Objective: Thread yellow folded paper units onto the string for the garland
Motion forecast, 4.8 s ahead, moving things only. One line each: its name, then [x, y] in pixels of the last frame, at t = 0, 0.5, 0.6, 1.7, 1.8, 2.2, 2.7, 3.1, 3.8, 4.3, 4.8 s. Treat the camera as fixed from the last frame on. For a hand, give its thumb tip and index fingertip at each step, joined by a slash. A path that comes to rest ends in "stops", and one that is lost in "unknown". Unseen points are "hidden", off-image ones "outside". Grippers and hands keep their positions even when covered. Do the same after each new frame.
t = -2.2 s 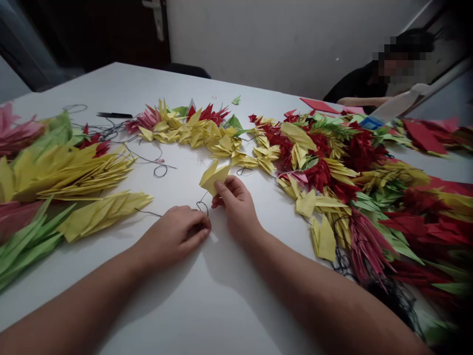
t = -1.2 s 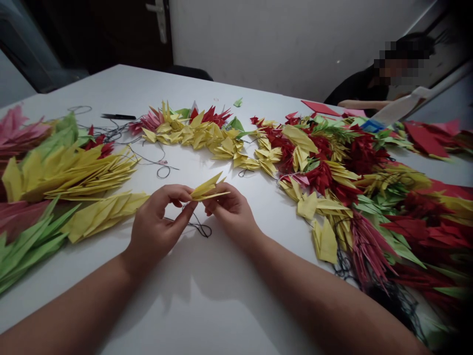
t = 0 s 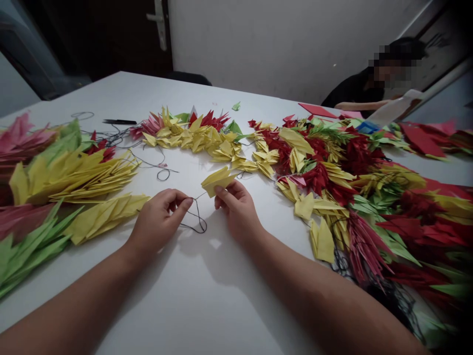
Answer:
yellow folded paper unit: [217, 181] [222, 179] [222, 179] [216, 184] [215, 185] [215, 186] [219, 180] [223, 176] [215, 174] [216, 172] [205, 174]
needle with dark thread loop: [200, 196] [204, 193] [204, 192] [203, 201] [201, 201] [204, 206] [203, 195] [206, 189] [199, 187] [201, 185] [190, 188]
dark garland string: [194, 227] [190, 223] [190, 223] [195, 221] [195, 222] [193, 222] [193, 220] [190, 224] [178, 214] [178, 207] [171, 210]
left hand: [193, 198]/[188, 207] [180, 188]/[184, 202] [187, 193]/[190, 206] [195, 200]/[179, 218] [197, 199]/[182, 217] [190, 191]/[192, 218] [187, 192]/[196, 204] [167, 189]/[173, 199] [207, 243]/[207, 256] [213, 257]/[199, 271] [215, 276]/[206, 287]
right hand: [215, 186]/[219, 188] [218, 185]/[223, 187] [218, 184]/[222, 187] [214, 190]/[218, 192] [214, 191]/[218, 192] [213, 190]/[217, 193] [218, 184]/[221, 188] [220, 181]/[224, 183] [213, 179]/[217, 182] [215, 177]/[219, 179] [208, 178]/[207, 183]

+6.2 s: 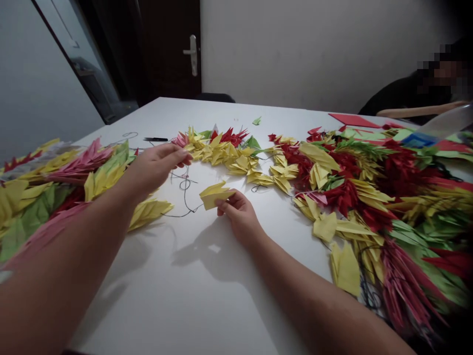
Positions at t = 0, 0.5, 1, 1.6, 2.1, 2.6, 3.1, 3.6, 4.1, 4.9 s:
yellow folded paper unit: [215, 195] [213, 198] [213, 199] [205, 208] [203, 206] [205, 209] [204, 215] stops
dark garland string: [183, 214] [182, 218] [188, 215] [183, 226] [194, 190] stops
left hand: [189, 152]/[190, 161] [192, 186]/[188, 198] [201, 210]/[199, 215] [200, 207]/[201, 213] [194, 217]/[197, 207] [189, 216]/[195, 218] [194, 217]/[194, 219] [192, 215]/[196, 217] [195, 215]/[197, 217] [200, 210]/[197, 216]
right hand: [215, 201]/[218, 199] [213, 203]/[216, 201] [213, 203]/[216, 201] [206, 212]/[210, 209] [206, 209]/[211, 209] [204, 210]/[206, 209] [202, 213]/[206, 216] [211, 204]/[216, 213] [210, 202]/[215, 212] [209, 200]/[218, 212]

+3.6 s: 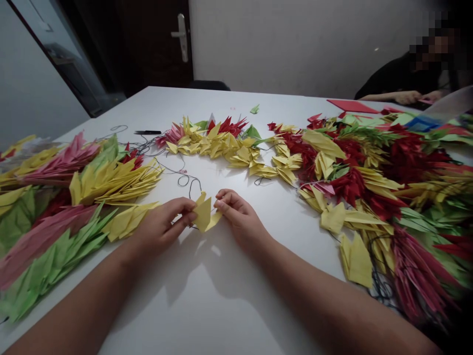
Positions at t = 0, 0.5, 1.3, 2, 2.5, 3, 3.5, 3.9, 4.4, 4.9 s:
yellow folded paper unit: [205, 213] [206, 215] [208, 213] [207, 215] [202, 214] [197, 214] [194, 211] [186, 209] [182, 214] [183, 200]
strung stack of yellow paper units: [127, 221] [127, 221] [127, 221] [127, 221] [127, 221] [127, 221] [127, 221] [127, 221] [106, 226] [155, 206]
needle with dark thread loop: hidden hidden hidden hidden [238, 192] [248, 196] [257, 201] stops
dark garland string: [194, 185] [194, 185] [194, 185] [194, 185] [220, 204] [235, 208] [253, 214] [215, 204] [240, 207] [240, 207]
left hand: [194, 214]/[198, 216] [198, 214]/[200, 216] [203, 209]/[200, 215] [203, 208]/[199, 217] [193, 211]/[192, 217] [187, 210]/[188, 216] [184, 206]/[188, 210] [179, 199]/[177, 209] [178, 203]/[180, 208] [168, 218]/[165, 196]
right hand: [215, 201]/[220, 210] [214, 200]/[219, 210] [213, 197]/[222, 208] [216, 193]/[224, 204] [255, 170]/[261, 183] unknown

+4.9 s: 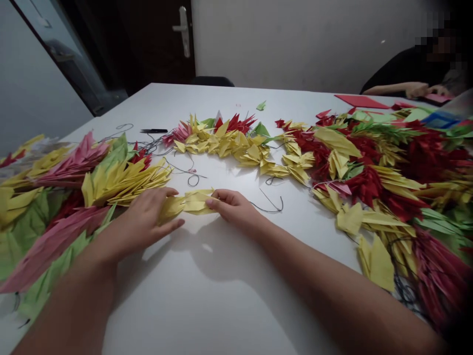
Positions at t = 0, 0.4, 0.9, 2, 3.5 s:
strung stack of yellow paper units: [171, 208] [189, 206] [190, 210] [191, 214] [165, 225]
dark garland string: [260, 208] hidden hidden [218, 199] hidden
left hand: [182, 220]/[177, 197] [188, 210]/[187, 203] [196, 220]/[191, 199] [205, 219]/[199, 205] [193, 218]/[167, 167]
right hand: [204, 199]/[215, 208] [210, 194]/[221, 205] [205, 211]/[219, 218] [220, 183]/[240, 196] unknown

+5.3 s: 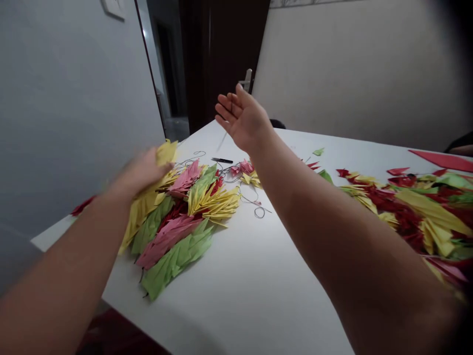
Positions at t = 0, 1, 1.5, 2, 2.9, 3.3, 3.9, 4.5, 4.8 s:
strung stack of yellow paper units: [152, 185] [202, 179] stops
loose strand of yellow paper units: [356, 220] [356, 220] [353, 221] [360, 220] [378, 216] [331, 221] [321, 226] [347, 236] [389, 254]
left hand: [178, 165]/[165, 157] [323, 261]/[312, 239] [315, 265]/[311, 248] [315, 264]/[311, 253] [317, 263]/[315, 248] [320, 245]/[297, 225] [308, 227]/[297, 242] [309, 232]/[296, 240] [327, 260]/[309, 244]
right hand: [237, 81]/[231, 95] [355, 224]/[356, 213] [374, 231]/[368, 225] unknown

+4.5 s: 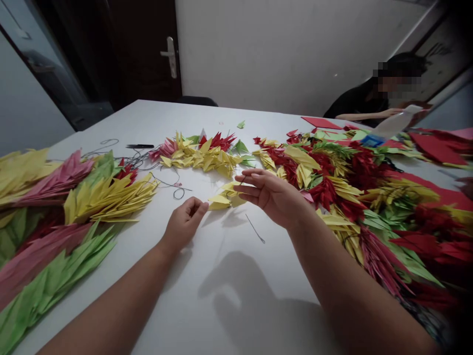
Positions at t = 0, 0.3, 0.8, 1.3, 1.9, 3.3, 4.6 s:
loose strand of yellow paper units: [226, 198] [227, 206] [221, 211] [220, 205] [224, 201] [214, 212] [213, 211]
small bunch of yellow paper units: hidden hidden hidden hidden hidden [258, 194] [240, 200]
left hand: [207, 203]/[201, 214] [223, 223]/[213, 214] [222, 221]/[224, 221] [211, 214]/[214, 216] [210, 214]/[214, 221] [185, 190]/[184, 202] [190, 192]/[190, 203]
right hand: [248, 177]/[244, 173] [241, 185]/[235, 183] [234, 190]/[230, 189] [245, 184]/[238, 179] [328, 140]/[305, 141] [261, 199]/[258, 191] [236, 205]/[244, 199]

